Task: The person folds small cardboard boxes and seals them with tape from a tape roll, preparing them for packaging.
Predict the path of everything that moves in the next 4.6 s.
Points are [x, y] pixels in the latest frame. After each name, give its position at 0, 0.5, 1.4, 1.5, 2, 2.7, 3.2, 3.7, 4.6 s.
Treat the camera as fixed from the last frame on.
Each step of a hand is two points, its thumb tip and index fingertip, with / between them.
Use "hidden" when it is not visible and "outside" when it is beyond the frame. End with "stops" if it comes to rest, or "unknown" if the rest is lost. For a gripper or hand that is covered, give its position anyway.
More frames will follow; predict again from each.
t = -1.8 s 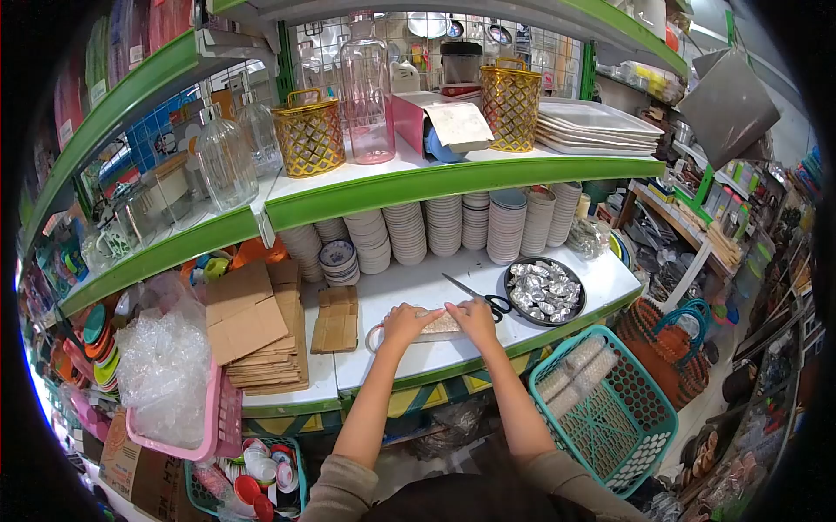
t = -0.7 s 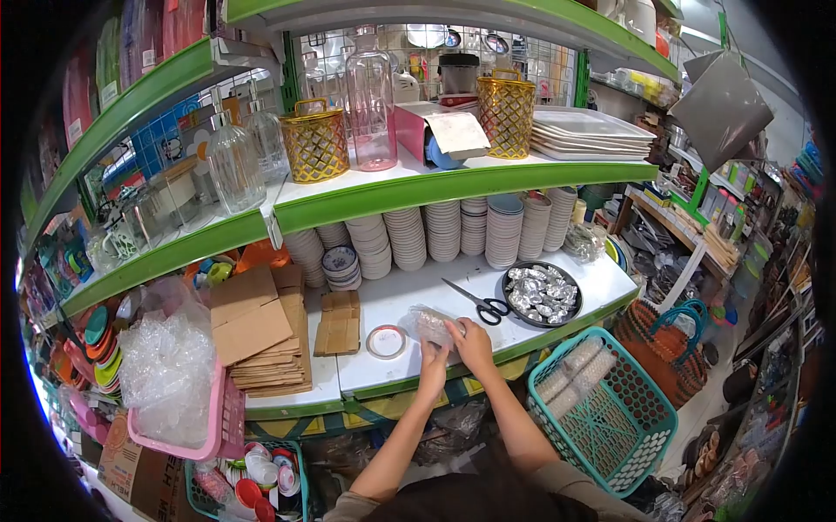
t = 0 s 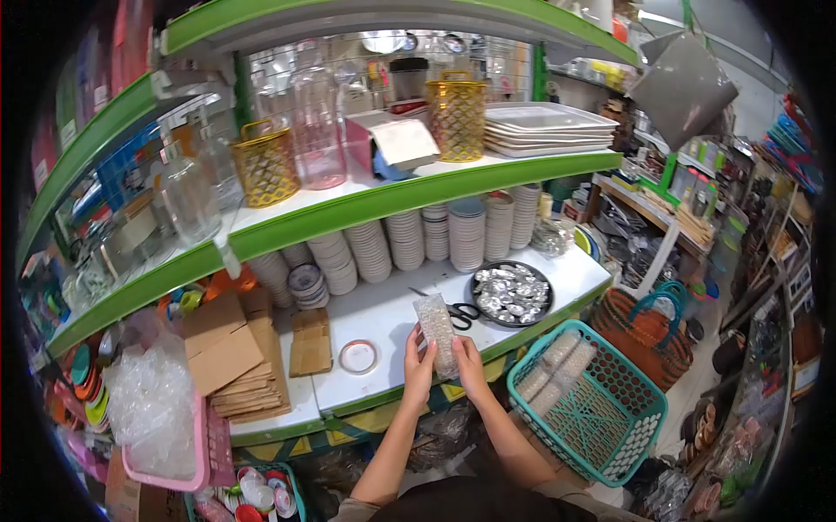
bubble-wrapped bundle: [436, 335] [527, 341] [546, 372] [544, 372] [538, 367] [534, 370] stops
left hand: [433, 341]/[421, 326] [528, 354]/[515, 323] [548, 389]/[538, 363] [545, 392]/[535, 365] [533, 391]/[531, 366] [527, 394]/[532, 372] [528, 383]/[530, 379] [525, 391]/[529, 379] [497, 359]/[497, 358]
right hand: [456, 338]/[450, 339] [539, 351]/[534, 341] [550, 377]/[546, 378] [546, 377]/[543, 378] [540, 373]/[537, 374] [530, 378]/[535, 384] [534, 377]/[550, 369] [536, 377]/[549, 364] [498, 340]/[496, 337]

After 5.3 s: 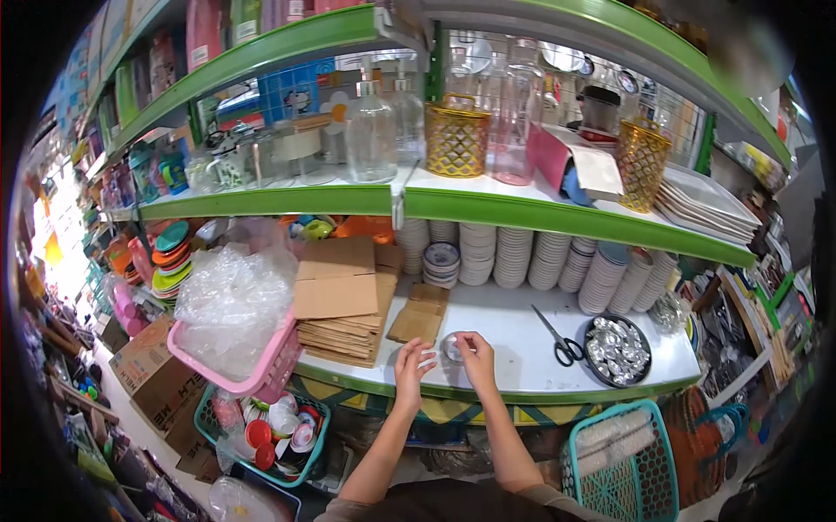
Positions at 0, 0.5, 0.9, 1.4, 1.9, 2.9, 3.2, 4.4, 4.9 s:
small cardboard box: [419, 315] [422, 316] [426, 324] [442, 335] [453, 343] [459, 357] [479, 361] [534, 344] [532, 345]
left hand: [416, 347]/[420, 340] [412, 341]/[399, 324] [413, 346]/[394, 325] [428, 339]/[420, 325] [443, 346]/[441, 335] [463, 346]/[468, 326] [489, 353]/[495, 336] [516, 367]/[504, 350] [510, 368]/[502, 354]
right hand: [459, 337]/[456, 338] [442, 302]/[451, 294] [447, 304]/[450, 304] [468, 311]/[465, 299] [472, 327]/[472, 316] [485, 352]/[484, 343] [499, 372]/[498, 352] [537, 359]/[539, 361] [542, 359]/[552, 354]

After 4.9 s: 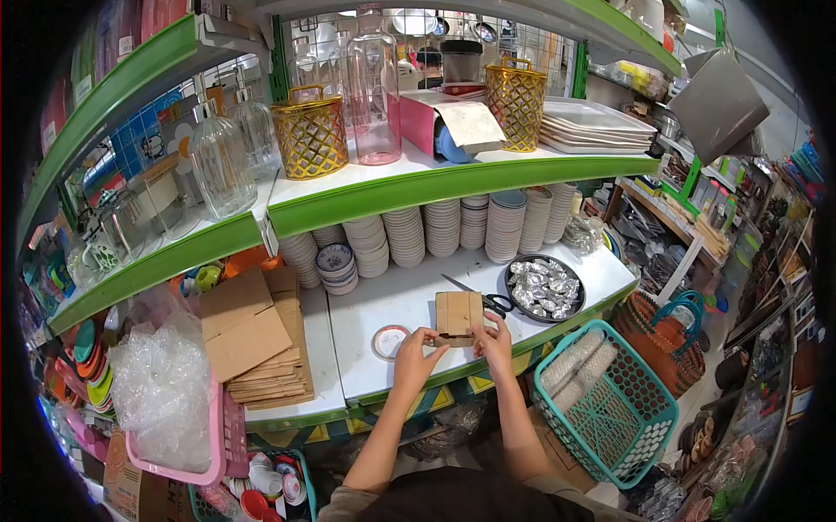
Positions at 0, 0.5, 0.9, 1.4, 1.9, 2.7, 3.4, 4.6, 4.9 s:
roll of clear tape: [391, 342] [391, 342] [391, 342] [388, 342] [397, 343] [432, 335] [443, 341] [443, 340] [436, 339]
left hand: [446, 346]/[431, 336] [447, 347]/[440, 343] [445, 345]/[438, 343] [412, 354]/[400, 344] [412, 350]/[409, 345] [449, 353]/[441, 339] [459, 362]/[427, 316] [459, 362]/[422, 316] [453, 358]/[417, 314]
right hand: [474, 325]/[481, 315] [465, 332]/[469, 321] [461, 336]/[467, 327] [461, 341]/[467, 330] [463, 335]/[470, 321] [447, 344]/[446, 324] [458, 344]/[458, 326] [458, 344]/[462, 320] [450, 348]/[453, 320]

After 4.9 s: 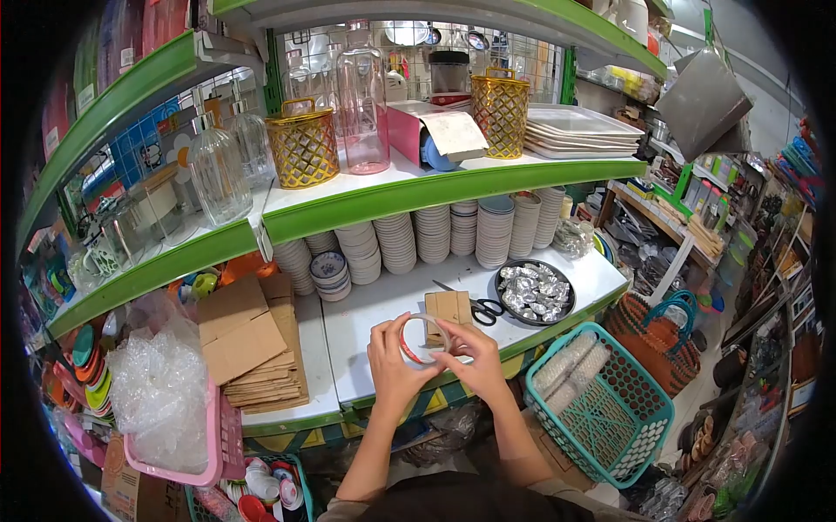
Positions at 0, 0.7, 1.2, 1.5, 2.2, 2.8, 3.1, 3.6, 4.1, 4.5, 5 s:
right hand: [439, 350]/[441, 322] [436, 345]/[437, 323] [441, 341]/[443, 319] [443, 339]/[446, 318] [443, 340]/[444, 322] [441, 342]/[443, 322] [442, 341]/[444, 320] [441, 339]/[447, 325] [444, 341]/[453, 338] [447, 339]/[458, 337] [446, 344]/[452, 332]

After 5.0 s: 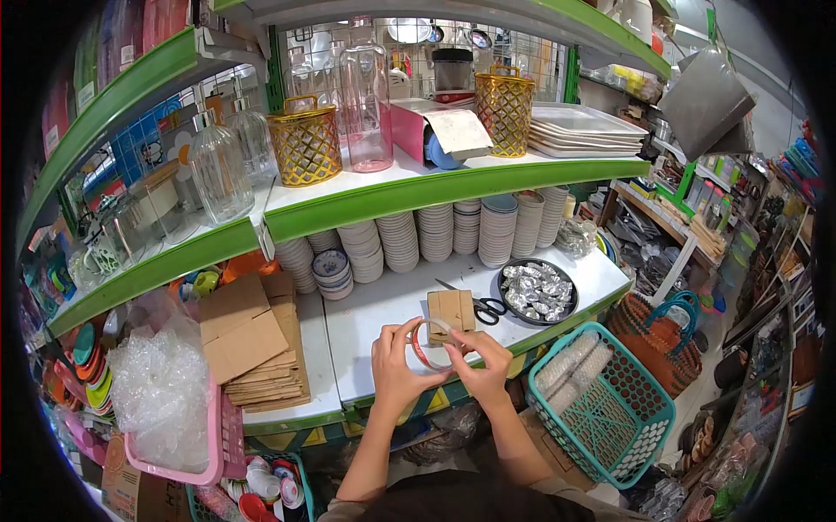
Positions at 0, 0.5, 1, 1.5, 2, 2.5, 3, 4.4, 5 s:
roll of clear tape: [435, 346] [439, 353] [445, 361] [452, 366] [453, 369] [454, 378] [454, 380] [434, 371] [426, 368]
left hand: [443, 369]/[418, 322] [449, 380]/[426, 329] [461, 390]/[441, 331] [469, 386]/[450, 341] [474, 384]/[455, 349] [473, 381]/[459, 357] [470, 380]/[459, 361] [453, 370]/[446, 340] [443, 374]/[429, 337]
right hand: [449, 344]/[455, 331] [463, 349]/[462, 345] [465, 347]/[467, 345] [470, 340]/[472, 339] [468, 340]/[472, 339] [467, 341]/[472, 338] [469, 339]/[472, 337] [483, 313]/[486, 300] [494, 309]/[494, 295]

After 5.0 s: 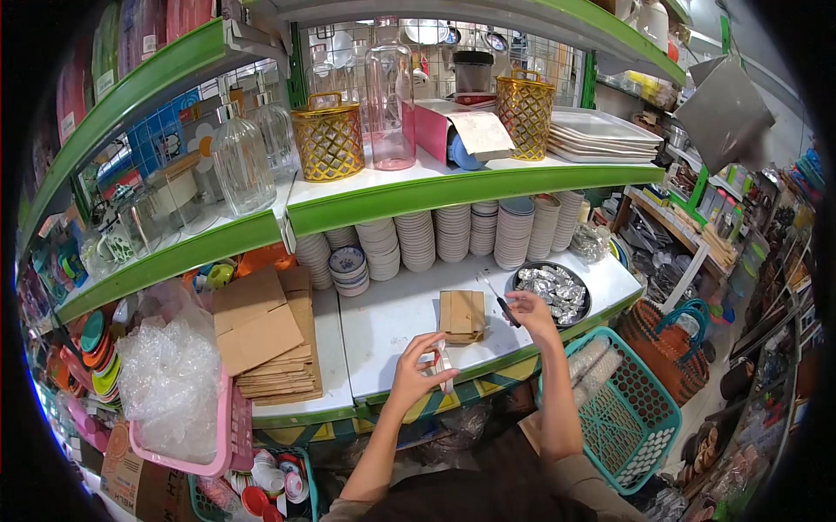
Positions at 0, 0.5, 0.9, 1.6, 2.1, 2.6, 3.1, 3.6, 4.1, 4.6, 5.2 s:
roll of clear tape: [441, 365] [436, 365] [438, 365] [439, 372] [417, 364] [405, 359] [398, 362] stops
black-handled scissors: [502, 303] [517, 345] [506, 352] [500, 351] [523, 328] [513, 323] [510, 317] stops
left hand: [457, 372]/[445, 336] [449, 368]/[437, 332] [450, 368]/[439, 332] [455, 376]/[447, 338] [440, 368]/[423, 329] [431, 364]/[413, 332] [452, 352]/[446, 329] [465, 364]/[463, 352] [453, 343]/[449, 343] [457, 345]/[447, 332] [452, 342]/[432, 337]
right hand: [509, 310]/[510, 296] [520, 357]/[510, 338] [519, 365]/[507, 349] [512, 360]/[498, 347] [523, 338]/[517, 324] [513, 342]/[523, 332] [486, 324]/[488, 317] [465, 341]/[466, 335] [491, 324]/[489, 321] [476, 320]/[506, 290] [471, 323]/[502, 288]

